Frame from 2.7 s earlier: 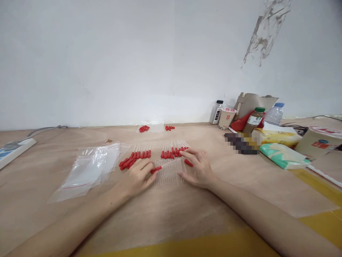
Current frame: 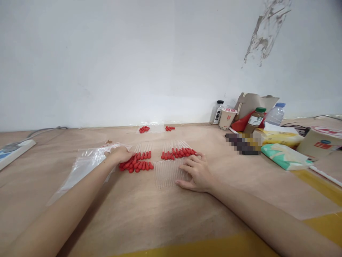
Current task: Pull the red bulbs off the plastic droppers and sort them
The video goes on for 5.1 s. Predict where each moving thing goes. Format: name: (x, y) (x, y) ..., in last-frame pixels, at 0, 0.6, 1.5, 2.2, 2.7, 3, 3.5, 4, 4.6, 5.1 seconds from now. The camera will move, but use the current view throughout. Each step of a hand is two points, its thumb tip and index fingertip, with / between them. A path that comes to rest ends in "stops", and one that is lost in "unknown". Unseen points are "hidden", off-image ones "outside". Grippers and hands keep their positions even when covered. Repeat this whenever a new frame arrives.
red rubber bulb: (135, 156) (147, 161) (162, 177) (158, 177) (130, 150) (123, 159) hidden hidden hidden hidden
clear dropper tube: hidden (160, 153) (173, 176) (174, 176) (184, 162) (183, 169) hidden hidden hidden hidden
red rubber bulb: (133, 156) (133, 156) (133, 156) (133, 156) (133, 156) (133, 156) (133, 156) (131, 153) (157, 175) (161, 177)
clear dropper tube: hidden hidden (136, 148) (136, 148) (136, 148) (136, 148) (136, 148) (135, 146) (171, 172) (173, 176)
left hand: (137, 153)/(128, 158) (148, 157)/(145, 158) (163, 178)/(163, 177) (155, 176)/(158, 178) (130, 152)/(130, 147) (132, 158)/(127, 158) (132, 152)/(127, 156) (135, 149)/(130, 154) (159, 174)/(156, 175) (163, 177)/(163, 175)
right hand: (177, 182)/(179, 169) (180, 170)/(181, 150) (176, 176)/(173, 176) (180, 175)/(178, 177) (186, 163)/(182, 164) (182, 167)/(181, 167) (172, 184)/(179, 171) (181, 166)/(183, 162) (175, 177)/(172, 164) (174, 176)/(175, 178)

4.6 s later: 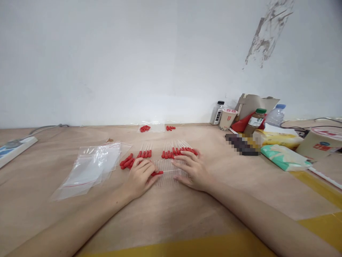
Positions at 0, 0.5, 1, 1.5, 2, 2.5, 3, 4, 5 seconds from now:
red rubber bulb: (158, 173) (162, 175) (161, 176) (156, 172) (123, 154) (119, 150) (122, 158) stops
clear dropper tube: (171, 171) (173, 175) (172, 176) (178, 167) (185, 160) (182, 169) hidden hidden hidden
red rubber bulb: (163, 155) (163, 155) (163, 155) (163, 155) (163, 155) (163, 155) (161, 159) (157, 170) (161, 178)
clear dropper tube: hidden hidden hidden hidden (164, 146) (164, 146) (166, 150) (171, 160) (172, 178)
left hand: (160, 173)/(156, 174) (163, 175)/(163, 174) (159, 176)/(161, 177) (153, 172)/(157, 170) (122, 153)/(119, 151) (125, 150)/(124, 152) (177, 150)/(171, 153) (152, 174)/(153, 173) (164, 180)/(164, 177)
right hand: (175, 176)/(172, 163) (174, 174)/(175, 177) (175, 176)/(175, 178) (182, 168)/(181, 169) (189, 162)/(184, 162) (178, 173)/(181, 166) (177, 178)/(180, 168) (180, 168)/(177, 154) (174, 178)/(172, 178)

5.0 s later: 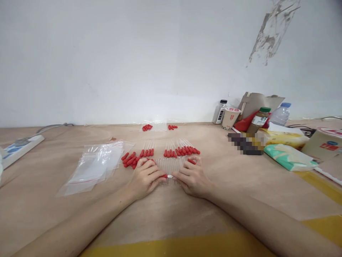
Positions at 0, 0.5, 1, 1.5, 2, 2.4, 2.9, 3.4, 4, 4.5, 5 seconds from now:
red rubber bulb: (164, 176) (164, 180) (145, 161) (130, 149) (126, 154) (127, 154) hidden hidden hidden hidden hidden
clear dropper tube: (174, 176) (174, 179) (182, 162) (184, 165) (181, 171) hidden hidden hidden hidden hidden hidden
red rubber bulb: (142, 153) (142, 153) (142, 153) (142, 153) (142, 153) (142, 153) (141, 153) (157, 157) (165, 172) (163, 174) (134, 147)
clear dropper tube: (144, 145) (144, 145) (144, 145) (144, 145) (144, 145) (144, 145) (157, 149) (172, 152) (176, 171) (175, 174) (186, 159)
left hand: (166, 178)/(166, 175) (163, 179)/(161, 182) (144, 162)/(147, 161) (131, 152)/(130, 149) (138, 152)/(136, 154) (136, 150)/(134, 152) (143, 150)/(139, 154) (156, 158)/(154, 160) (165, 173)/(167, 170) (161, 173)/(163, 175) (135, 148)/(138, 145)
right hand: (176, 176)/(174, 177) (177, 178)/(177, 180) (187, 164)/(184, 165) (183, 164)/(180, 164) (175, 181)/(176, 170) (174, 184)/(175, 169) (174, 189)/(174, 167) (185, 161)/(188, 145) (176, 171)/(177, 173) (178, 174)/(179, 176) (188, 160)/(184, 159)

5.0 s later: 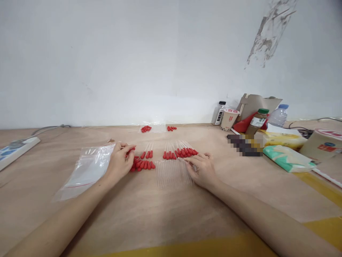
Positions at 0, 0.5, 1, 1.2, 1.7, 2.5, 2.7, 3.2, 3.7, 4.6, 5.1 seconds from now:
red rubber bulb: (132, 149) (124, 153) (121, 155) (120, 155) hidden hidden hidden hidden hidden hidden hidden
clear dropper tube: (185, 161) (184, 170) hidden hidden hidden hidden hidden hidden hidden hidden hidden
red rubber bulb: (165, 155) (165, 155) (165, 155) (165, 155) (165, 155) (165, 155) (165, 155) (165, 155) (168, 152) (173, 148) (161, 173)
clear dropper tube: hidden hidden hidden hidden hidden (165, 147) (165, 147) (165, 147) (169, 145) (176, 141) (174, 170)
red rubber bulb: hidden (210, 161) (217, 166) (219, 168) (222, 171) (210, 165) (204, 165) (202, 166) (199, 166) (196, 164) (196, 164)
clear dropper tube: hidden hidden hidden (213, 169) (212, 174) (205, 171) (202, 171) hidden hidden hidden hidden
left hand: (133, 150)/(137, 147) (131, 152)/(129, 150) (130, 151)/(128, 154) (129, 151)/(127, 154) (131, 150)/(130, 151) (132, 152)/(131, 153) (133, 152)/(132, 154) (134, 152)/(134, 152) (181, 153)/(176, 154) (172, 149)/(170, 152) (154, 174)/(156, 173)
right hand: (187, 162)/(183, 161) (182, 171)/(181, 170) (177, 181)/(179, 171) (179, 172)/(180, 166) (231, 179)/(222, 168) (215, 166)/(210, 169) (210, 164)/(204, 170) (208, 165)/(205, 166) (199, 162)/(198, 158) (197, 155)/(197, 157) (178, 173)/(174, 165)

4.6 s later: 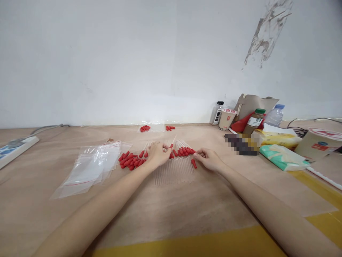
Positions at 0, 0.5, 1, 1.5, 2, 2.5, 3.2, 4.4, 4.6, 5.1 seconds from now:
red rubber bulb: (171, 147) (159, 171) (160, 174) (157, 178) (129, 148) (119, 156) hidden hidden hidden hidden
clear dropper tube: (174, 140) (172, 169) (171, 174) (169, 178) (182, 161) (180, 171) hidden hidden hidden hidden
red rubber bulb: (142, 154) (142, 154) (142, 154) (142, 154) (142, 154) (142, 154) (141, 154) (147, 163) stops
clear dropper tube: hidden (144, 146) (144, 146) (144, 146) (144, 146) (144, 146) hidden (161, 155) stops
left hand: (170, 148)/(168, 151) (152, 172)/(154, 172) (159, 174)/(162, 173) (152, 175)/(157, 178) (129, 151)/(131, 146) (129, 154)/(125, 154) (143, 153)/(139, 154) (148, 164)/(148, 166) stops
right hand: (194, 154)/(195, 156) (176, 171)/(172, 164) (173, 174)/(173, 175) (176, 176)/(177, 178) (184, 162)/(180, 162) (174, 179)/(176, 170) (179, 168)/(180, 162) (195, 156)/(194, 154) stops

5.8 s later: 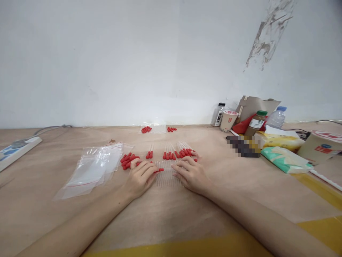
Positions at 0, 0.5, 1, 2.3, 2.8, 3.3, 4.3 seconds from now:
red rubber bulb: (159, 170) (161, 177) (159, 179) (118, 154) hidden hidden hidden
clear dropper tube: (171, 169) (172, 177) (171, 180) hidden hidden hidden hidden
dropper with red bulb: (148, 153) (148, 153) (148, 153) (148, 153) (149, 153) (148, 144) (166, 180)
left hand: (158, 171)/(158, 171) (161, 176)/(161, 176) (155, 176)/(157, 178) (127, 152)/(125, 155) (147, 151)/(143, 154) (149, 144)/(148, 147) (162, 179)/(161, 181)
right hand: (176, 173)/(171, 168) (176, 176)/(176, 177) (181, 177)/(181, 179) (183, 174)/(186, 171) (198, 153)/(200, 163) (198, 153)/(197, 156) (175, 178)/(174, 180)

